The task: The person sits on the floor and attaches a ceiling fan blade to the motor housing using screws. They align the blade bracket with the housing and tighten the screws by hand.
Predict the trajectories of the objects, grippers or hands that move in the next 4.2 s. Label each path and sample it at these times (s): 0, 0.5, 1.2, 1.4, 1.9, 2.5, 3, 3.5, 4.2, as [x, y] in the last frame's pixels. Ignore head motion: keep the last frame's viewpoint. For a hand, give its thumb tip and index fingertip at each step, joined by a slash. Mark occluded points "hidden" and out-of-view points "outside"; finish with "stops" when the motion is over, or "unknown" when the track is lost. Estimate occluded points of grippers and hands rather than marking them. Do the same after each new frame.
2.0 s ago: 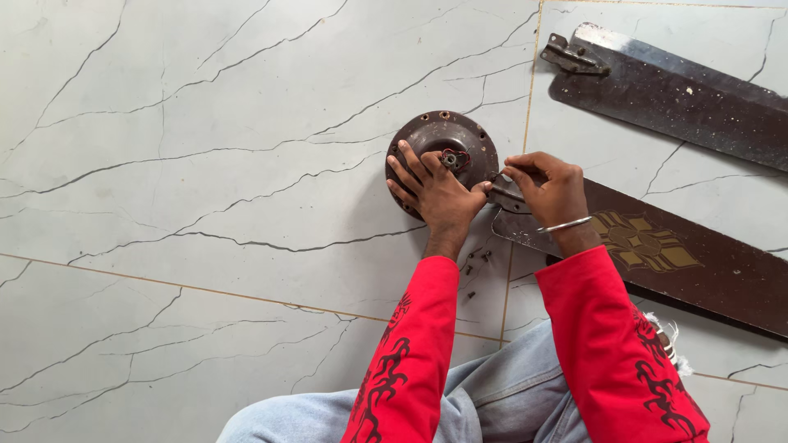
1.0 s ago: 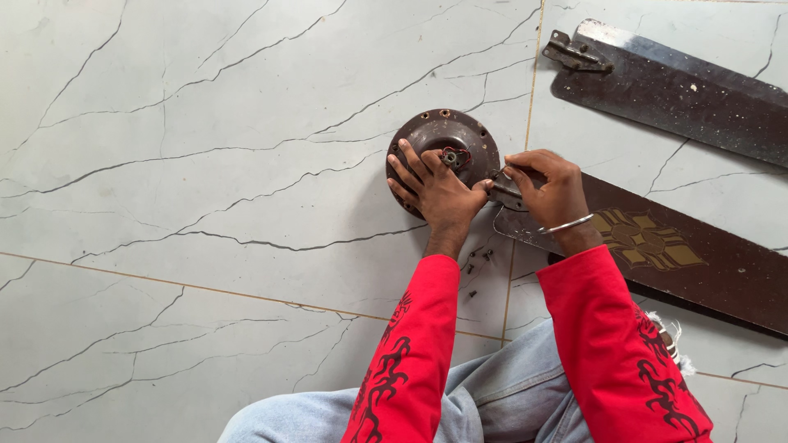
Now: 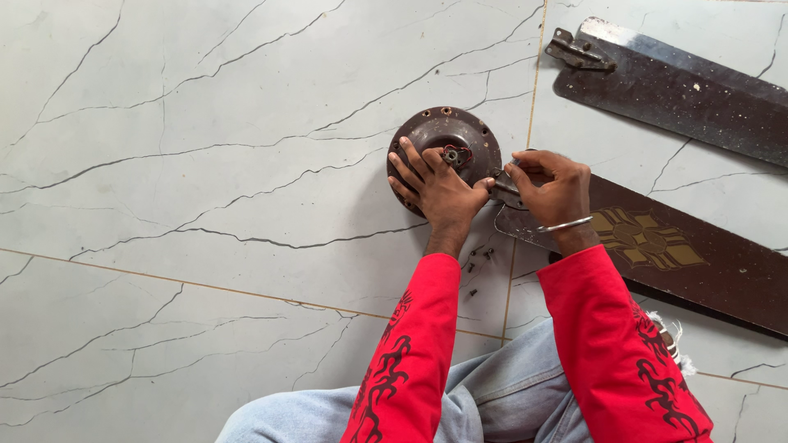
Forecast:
brown fan blade with gold emblem: [656, 245] [655, 244] [656, 244] [655, 244] [656, 249] [652, 261] [645, 257] [640, 255] [630, 277]
small thin screwdriver: [516, 164] [515, 163] [516, 160] [515, 155] [529, 181] hidden hidden hidden hidden
small dark screw: [491, 251] [491, 251] [491, 251] [491, 251] [491, 251] [491, 251] [482, 253] [474, 256] [495, 191]
left hand: [491, 181]/[434, 154] [490, 180]/[433, 153] [491, 180]/[433, 154] [491, 181]/[434, 155] [489, 181]/[433, 152] [491, 186]/[425, 150] [490, 187]/[432, 150] [489, 187]/[428, 149] [479, 198]/[433, 145]
right hand: [509, 167]/[515, 156] [508, 165]/[515, 157] [512, 163]/[518, 148] [519, 160]/[523, 144] [538, 180]/[525, 160] [493, 263]/[490, 247] [487, 260]/[487, 259] [481, 258]/[486, 249] [501, 194]/[499, 186]

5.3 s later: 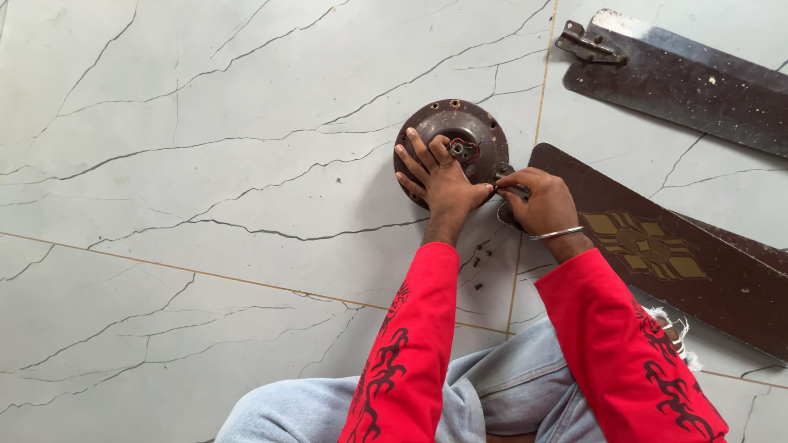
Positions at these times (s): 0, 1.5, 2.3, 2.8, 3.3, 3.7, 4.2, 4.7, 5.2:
right hand: [501, 191]/[500, 182] [502, 190]/[497, 185] [499, 189]/[499, 184] [500, 189]/[494, 185] [509, 180]/[510, 169] [501, 186]/[498, 180] stops

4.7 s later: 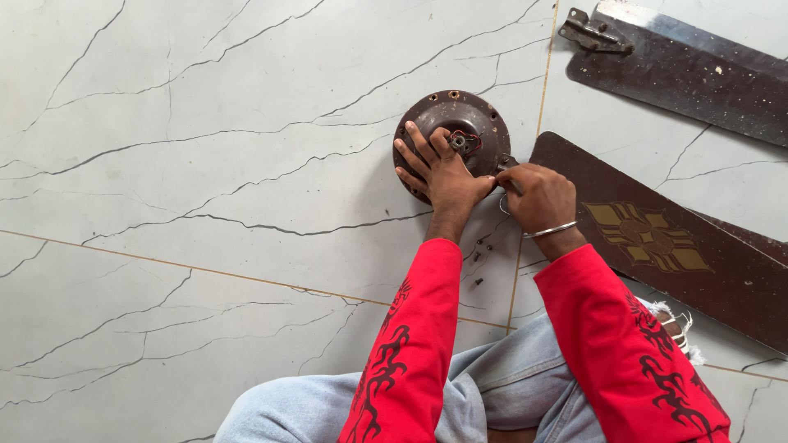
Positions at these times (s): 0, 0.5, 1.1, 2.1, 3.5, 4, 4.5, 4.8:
right hand: [505, 181]/[501, 178] [500, 183]/[504, 175] [500, 180]/[501, 173] [501, 181]/[499, 174] [498, 181]/[499, 174] [498, 181]/[502, 177] [500, 181]/[503, 175] [535, 153]/[523, 141]

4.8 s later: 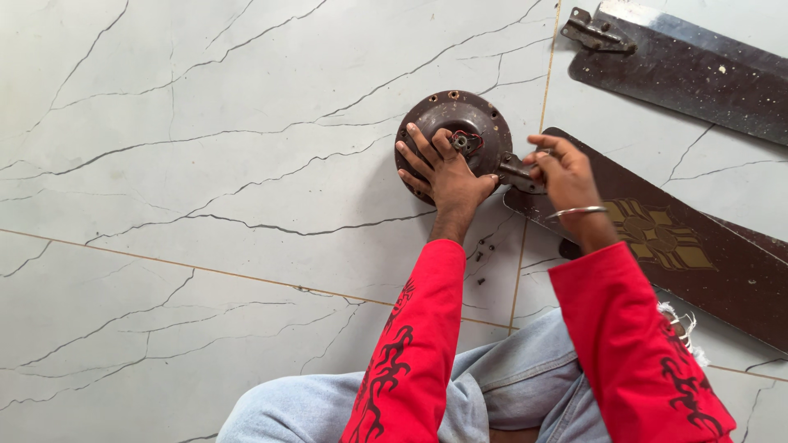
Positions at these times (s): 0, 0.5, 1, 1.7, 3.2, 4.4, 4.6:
small thin screwdriver: [538, 153] [525, 157] [521, 160] [516, 160] stops
right hand: [537, 150]/[526, 138] [524, 157]/[531, 148] [518, 164]/[530, 153] [511, 161]/[520, 150] [510, 166]/[517, 153] [513, 168]/[507, 153] [510, 167]/[509, 154]

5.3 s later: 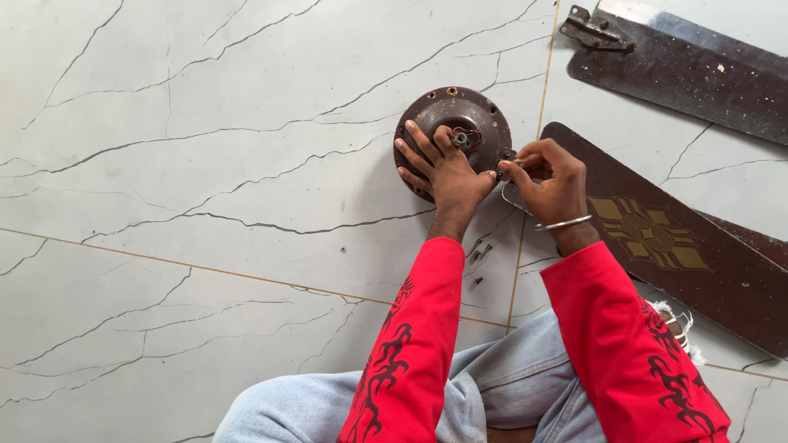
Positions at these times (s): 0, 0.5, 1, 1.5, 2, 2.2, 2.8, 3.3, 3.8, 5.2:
right hand: [503, 165]/[521, 159] [510, 165]/[508, 152] [502, 170]/[515, 161] [499, 174]/[504, 164] [497, 172]/[514, 165] [497, 167]/[517, 163] [508, 169]/[518, 161] [501, 173]/[503, 159] [504, 164]/[513, 161] [517, 163]/[511, 154]

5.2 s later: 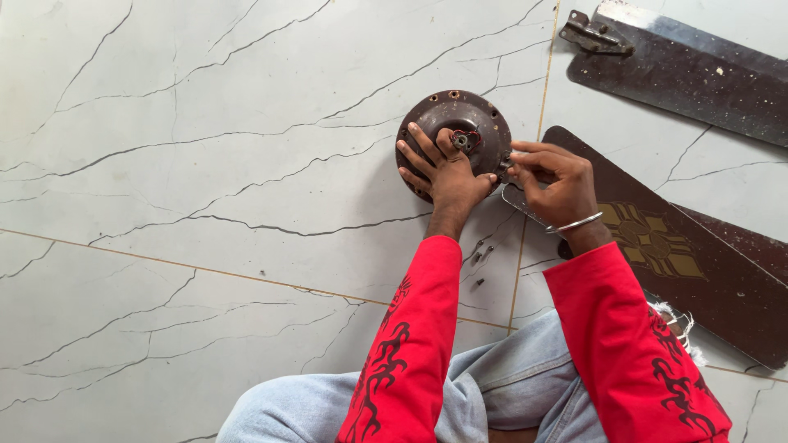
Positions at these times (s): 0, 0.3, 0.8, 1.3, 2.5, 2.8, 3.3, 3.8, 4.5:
right hand: [517, 165]/[511, 156] [507, 170]/[509, 158] [513, 160]/[523, 159] [520, 158]/[528, 152] [511, 168]/[511, 155] [507, 164]/[514, 157] [507, 163]/[519, 163] [510, 158]/[527, 166] [508, 169]/[508, 160]

